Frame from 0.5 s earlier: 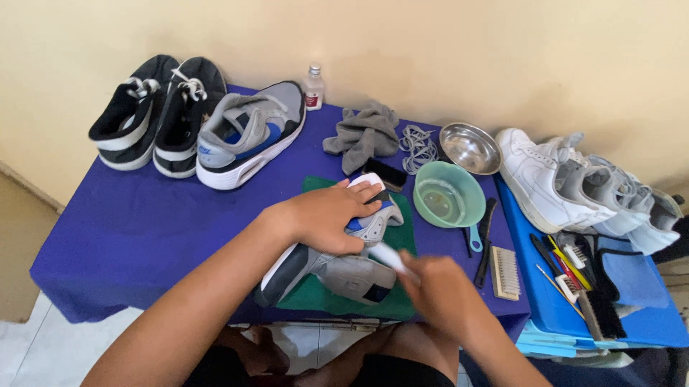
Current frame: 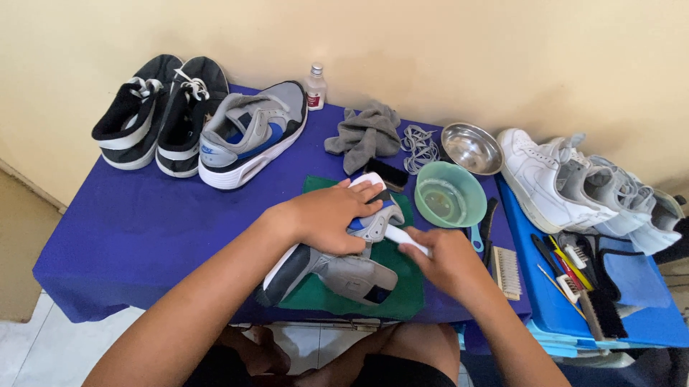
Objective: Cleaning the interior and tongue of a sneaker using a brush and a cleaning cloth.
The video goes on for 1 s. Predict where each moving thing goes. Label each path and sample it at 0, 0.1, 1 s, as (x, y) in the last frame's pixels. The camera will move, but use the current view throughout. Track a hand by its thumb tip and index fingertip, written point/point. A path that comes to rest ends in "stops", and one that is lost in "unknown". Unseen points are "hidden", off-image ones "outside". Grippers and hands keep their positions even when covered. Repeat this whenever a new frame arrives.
gray and blue sneaker: (332, 247) (331, 247) (312, 220)
white-handled brush: (406, 240) (398, 252) (509, 199)
left hand: (363, 247)/(381, 204) (361, 245)/(380, 204) (329, 208)/(351, 162)
right hand: (406, 248)/(405, 233) (405, 264)/(401, 249) (516, 221)/(515, 221)

